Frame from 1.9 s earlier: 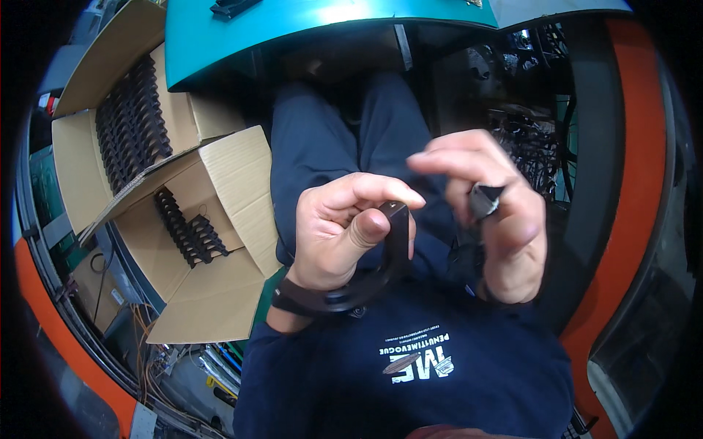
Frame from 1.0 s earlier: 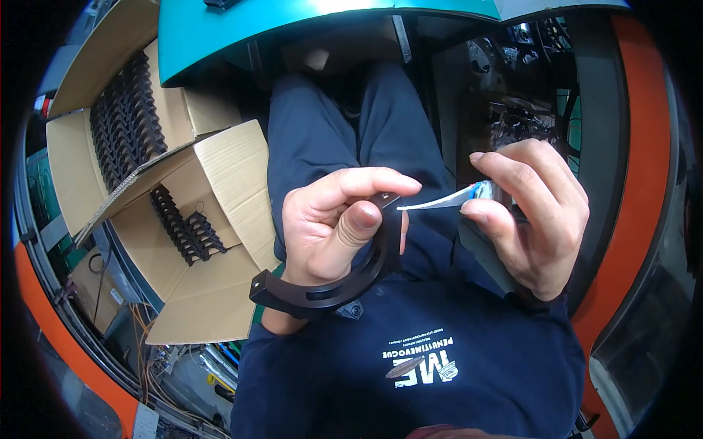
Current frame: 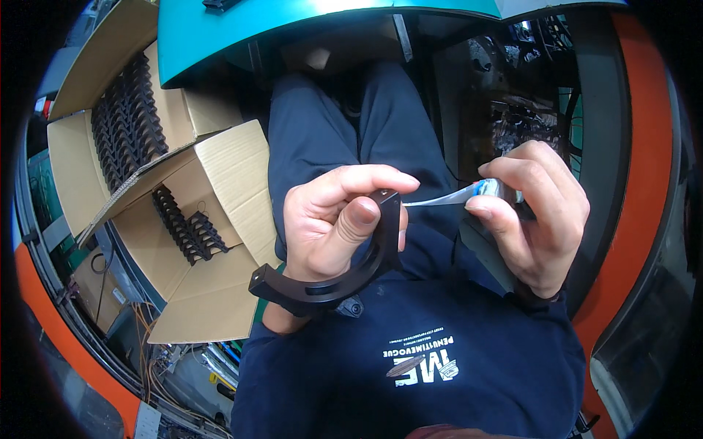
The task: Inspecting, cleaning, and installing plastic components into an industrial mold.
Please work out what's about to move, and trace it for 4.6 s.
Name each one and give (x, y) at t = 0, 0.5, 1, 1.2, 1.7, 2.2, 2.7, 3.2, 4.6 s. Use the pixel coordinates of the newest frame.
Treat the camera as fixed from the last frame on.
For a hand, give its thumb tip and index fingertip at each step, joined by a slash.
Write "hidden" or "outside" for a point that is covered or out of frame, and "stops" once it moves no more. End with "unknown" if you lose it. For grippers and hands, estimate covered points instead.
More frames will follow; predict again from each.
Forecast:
black curved plastic clamp: (349, 285) (351, 283) (352, 280) (354, 280) (359, 279) (360, 278) (359, 278) (358, 276) (458, 252)
trimming knife with taped handle: (479, 190) (473, 187) (478, 186) (475, 188) (479, 183) (476, 188) (480, 182) (475, 189) (440, 138)
right hand: (468, 203)/(497, 171) (461, 199)/(491, 172) (467, 199)/(494, 178) (463, 199)/(492, 177) (467, 195)/(493, 174) (464, 199)/(492, 178) (467, 193)/(494, 174) (464, 199)/(492, 179) (390, 174)/(387, 160)

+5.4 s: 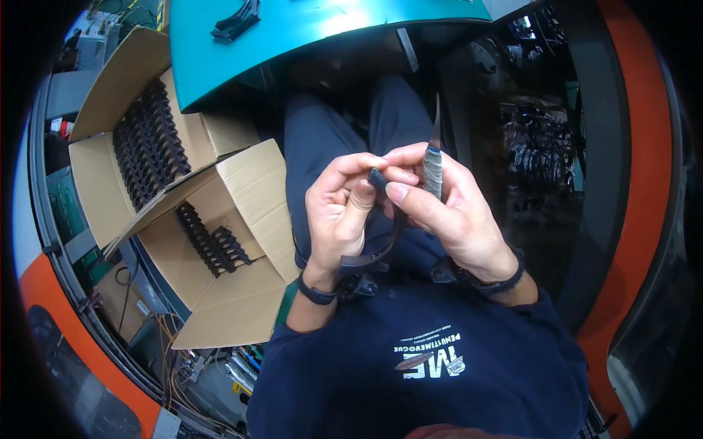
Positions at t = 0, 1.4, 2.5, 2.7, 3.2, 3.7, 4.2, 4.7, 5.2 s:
black curved plastic clamp: (389, 241) outside (421, 45) (394, 67) (307, 18) outside outside outside outside
trimming knife with taped handle: (434, 154) (380, 69) (499, 144) (500, 154) (494, 150) (498, 154) (516, 173) (483, 134) (486, 133)
left hand: (370, 186)/(379, 159) (298, 48)/(309, 52) (403, 190)/(343, 102) (411, 211)/(345, 115) (395, 193)/(323, 110) (387, 175)/(345, 120) (371, 170)/(340, 103) (380, 181)/(329, 137) (384, 185)/(334, 139)
right hand: (394, 193)/(387, 169) (393, 40)/(389, 39) (426, 170)/(427, 82) (428, 184)/(431, 89) (425, 173)/(432, 82) (425, 170)/(436, 105) (425, 194)/(463, 101) (418, 157)/(415, 101) (412, 151)/(413, 109)

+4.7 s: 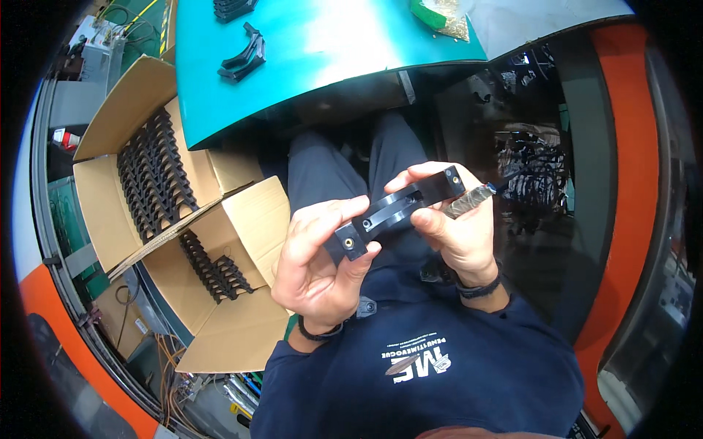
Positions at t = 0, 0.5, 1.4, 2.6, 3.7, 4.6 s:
black curved plastic clamp: (395, 209) (401, 200) (362, 234) (368, 239) (326, 204) (340, 183)
trimming knife with taped handle: (472, 199) (475, 194) (452, 203) (428, 196) (443, 215) (387, 192)
left hand: (381, 244)/(339, 209) (384, 245)/(343, 210) (383, 262)/(305, 190) (358, 207)/(360, 186) (333, 202)/(359, 193) (341, 195)/(364, 175)
right hand: (414, 220)/(413, 167) (409, 212)/(411, 170) (410, 245)/(404, 220) (385, 230)/(371, 225) (399, 215)/(401, 192) (391, 200)/(398, 170)

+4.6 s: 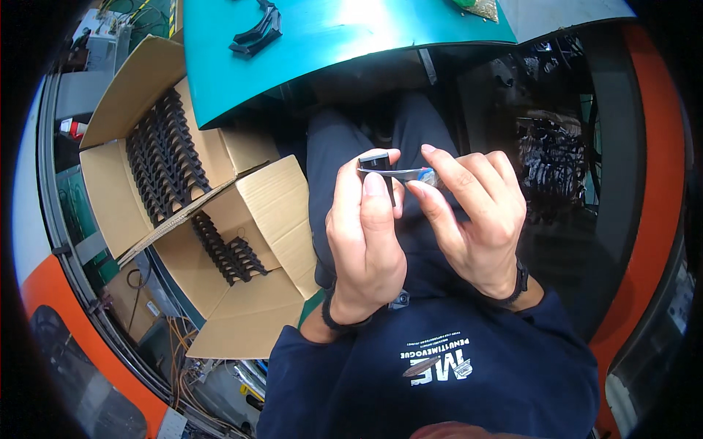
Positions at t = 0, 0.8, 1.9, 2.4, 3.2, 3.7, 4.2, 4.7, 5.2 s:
black curved plastic clamp: (377, 166) (373, 162) hidden (421, 188) outside outside stops
trimming knife with taped handle: (420, 176) (413, 173) (483, 160) (534, 142) (518, 108) outside (448, 1) (464, 14) (482, 31)
left hand: (370, 178)/(395, 156) (373, 172)/(389, 175) (428, 192)/(419, 171) (420, 201)/(352, 137) outside outside (258, 38)/(251, 26) (621, 213)/(642, 225) unknown
right hand: (422, 185)/(433, 152) (415, 186)/(429, 156) (429, 172)/(429, 162) (476, 144)/(459, 152) (481, 119)/(472, 116) (421, 17)/(435, 1) (628, 392)/(632, 388) (615, 417)/(605, 418) unknown

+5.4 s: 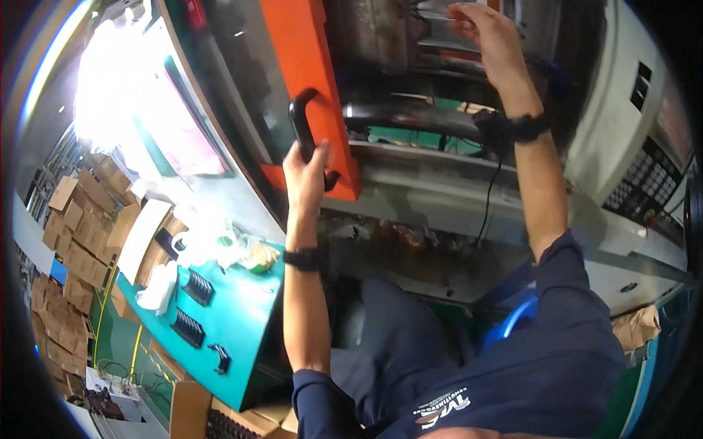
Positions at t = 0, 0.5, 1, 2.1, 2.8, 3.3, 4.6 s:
orange sliding machine door: (286, 99) (218, 9) outside stops
black curved plastic clamp: hidden hidden hidden (431, 39) (434, 40) (368, 78) (319, 180)
left hand: (326, 141)/(324, 148) (295, 178)/(288, 174) (287, 187)/(282, 182) (391, 122)/(389, 127) (385, 129)/(379, 137) (393, 79)/(390, 84) (340, 188)/(340, 200)
right hand: (468, 6)/(452, 7) (446, 18)/(448, 20) (472, 32)/(467, 37) (434, 46)/(442, 44) (440, 44)/(444, 37) (387, 106)/(392, 84) (437, 6)/(437, 6)

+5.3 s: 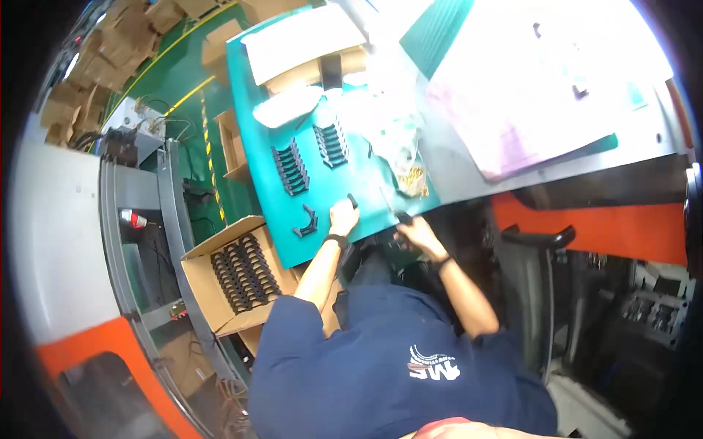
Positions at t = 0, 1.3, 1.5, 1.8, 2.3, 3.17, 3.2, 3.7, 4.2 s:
black curved plastic clamp: (404, 218) (375, 196) stops
left hand: (361, 209)/(351, 205) (412, 182)/(411, 181) (412, 182)/(411, 182) (418, 184)/(420, 183) (495, 300)/(506, 299) (508, 314)/(518, 317) (508, 314)/(517, 317) (505, 318)/(511, 315) (466, 189)/(468, 183)
right hand: (405, 228)/(404, 232) (478, 308)/(474, 306) (478, 298)/(474, 296) (476, 276)/(469, 274) (518, 278)/(503, 269) (525, 304)/(520, 304) (526, 303)/(520, 304) (525, 300)/(521, 297) (497, 275)/(488, 279)

